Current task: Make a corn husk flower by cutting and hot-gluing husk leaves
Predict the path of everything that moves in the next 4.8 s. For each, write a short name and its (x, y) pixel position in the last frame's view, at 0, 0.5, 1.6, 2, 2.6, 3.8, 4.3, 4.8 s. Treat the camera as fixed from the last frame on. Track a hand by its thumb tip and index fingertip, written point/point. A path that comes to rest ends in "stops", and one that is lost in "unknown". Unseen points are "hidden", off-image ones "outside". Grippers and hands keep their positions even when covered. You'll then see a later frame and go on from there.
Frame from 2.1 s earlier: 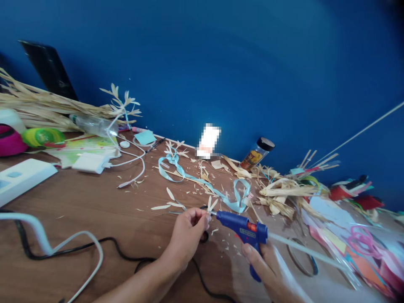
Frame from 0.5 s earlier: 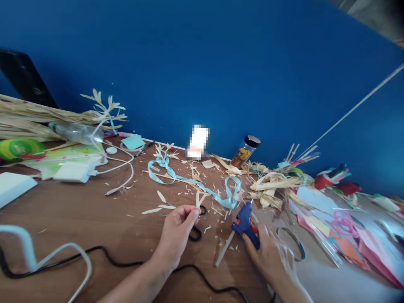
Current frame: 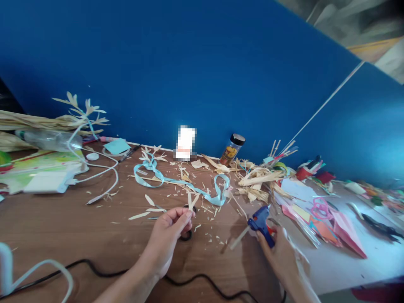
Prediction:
small corn husk flower sprig: (191, 205) (196, 206) (192, 208) (192, 210) (193, 213) (193, 213) (192, 212) (192, 215)
left hand: (191, 212)/(193, 215) (197, 214)/(198, 218) (191, 217)/(192, 219) (191, 215)/(191, 219) (192, 218)/(192, 220) (192, 220)/(194, 225) stops
right hand: (260, 232)/(268, 232) (247, 228)/(242, 220) (209, 202)/(209, 204) (200, 213)/(197, 214) (198, 213)/(195, 214) (196, 215)/(194, 214) (198, 208)/(195, 207) (193, 216)/(193, 218)

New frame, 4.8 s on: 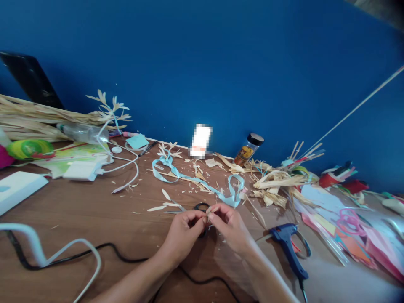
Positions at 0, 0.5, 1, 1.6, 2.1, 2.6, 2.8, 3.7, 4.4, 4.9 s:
small corn husk flower sprig: (208, 213) (205, 207) (207, 209) (206, 209) (207, 209) (208, 209) (208, 210) (208, 210) (188, 184) (206, 199)
left hand: (208, 217)/(211, 225) (204, 213)/(207, 217) (206, 214)/(208, 215) (206, 216)/(205, 219) (207, 213)/(208, 218) (207, 215)/(207, 219) (208, 215)/(208, 218) (208, 216)/(207, 221) (188, 192)/(186, 192) (204, 205)/(202, 207)
right hand: (209, 214)/(209, 216) (207, 215)/(207, 213) (206, 215)/(208, 220) (204, 216)/(206, 222) (212, 208)/(211, 210) (214, 207)/(213, 210) (214, 206)/(214, 210) (213, 207)/(213, 206) (230, 214)/(227, 211) (231, 246)/(226, 240)

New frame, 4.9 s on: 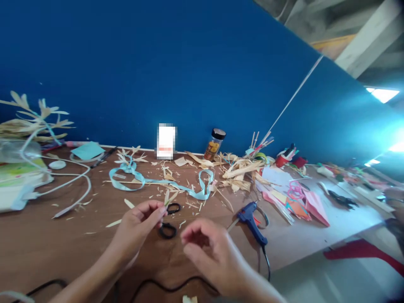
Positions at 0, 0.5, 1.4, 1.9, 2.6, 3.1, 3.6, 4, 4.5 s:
blue hot glue gun: (249, 217) (249, 217) (263, 217) stops
small corn husk flower sprig: (168, 200) (171, 214) (168, 215) (174, 208) (177, 213) (162, 200) (95, 180) (85, 189) (112, 187)
cut corn husk leaf: (136, 214) (136, 214) (136, 214) (136, 214) (136, 214) (136, 214) (136, 214) (140, 208) (145, 201)
left hand: (165, 207)/(165, 209) (169, 223)/(168, 222) (165, 223)/(162, 220) (173, 215)/(172, 220) (175, 217)/(176, 222) (159, 205)/(159, 208) (100, 190)/(98, 190) (88, 200)/(85, 197) (115, 196)/(114, 192)
right hand: (188, 239)/(183, 235) (256, 231)/(256, 224) (270, 230)/(269, 222) (258, 223)/(259, 212) (185, 210)/(184, 216) (184, 197)/(182, 198) (147, 210)/(146, 212) (136, 213)/(136, 214) (151, 199)/(145, 199)

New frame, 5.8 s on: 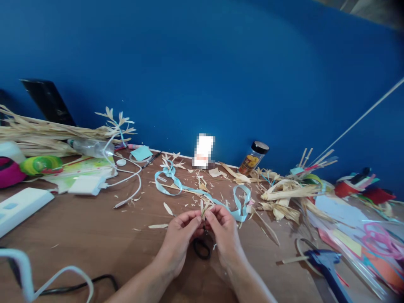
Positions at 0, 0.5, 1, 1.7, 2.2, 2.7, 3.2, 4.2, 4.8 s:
right hand: (207, 211)/(208, 214) (207, 211)/(207, 216) (205, 212)/(205, 216) stops

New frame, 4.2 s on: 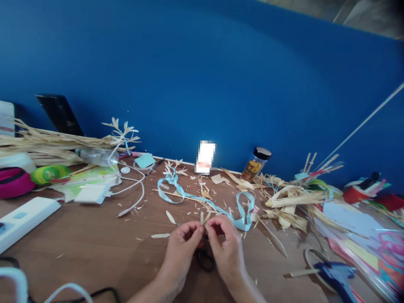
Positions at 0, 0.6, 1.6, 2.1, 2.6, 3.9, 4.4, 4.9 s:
small corn husk flower sprig: (204, 219) (205, 219) (207, 220) (207, 220) (202, 219) (130, 291) (132, 286) (133, 283)
left hand: (205, 226)/(207, 230) (205, 227)/(208, 228) (205, 225)/(208, 226) (206, 227)/(208, 225) (202, 223)/(203, 224) outside unknown
right hand: (211, 226)/(208, 228) (211, 226)/(207, 227) (211, 223)/(210, 223) (211, 223)/(211, 226) (214, 222)/(213, 224) (171, 207)/(172, 207) (189, 205)/(187, 207) (143, 218)/(143, 218)

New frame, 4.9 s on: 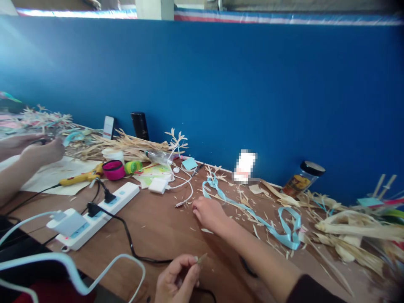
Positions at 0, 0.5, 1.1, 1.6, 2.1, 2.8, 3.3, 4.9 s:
small corn husk flower sprig: (201, 259) (201, 259) (202, 259) (203, 261) (203, 261) (204, 260) (204, 260) (247, 219)
left hand: (202, 264)/(199, 267) (200, 263)/(197, 269) (200, 265)/(199, 269) (199, 266)/(199, 269) (200, 266)/(200, 269) (201, 267)/(200, 270) (201, 267)/(201, 271) (251, 223)/(244, 223)
right hand: (196, 211)/(195, 212) (188, 206)/(189, 200) (203, 207)/(203, 205) (207, 214)/(204, 213) (208, 211)/(204, 211) (207, 226)/(208, 224) (206, 224)/(204, 222) unknown

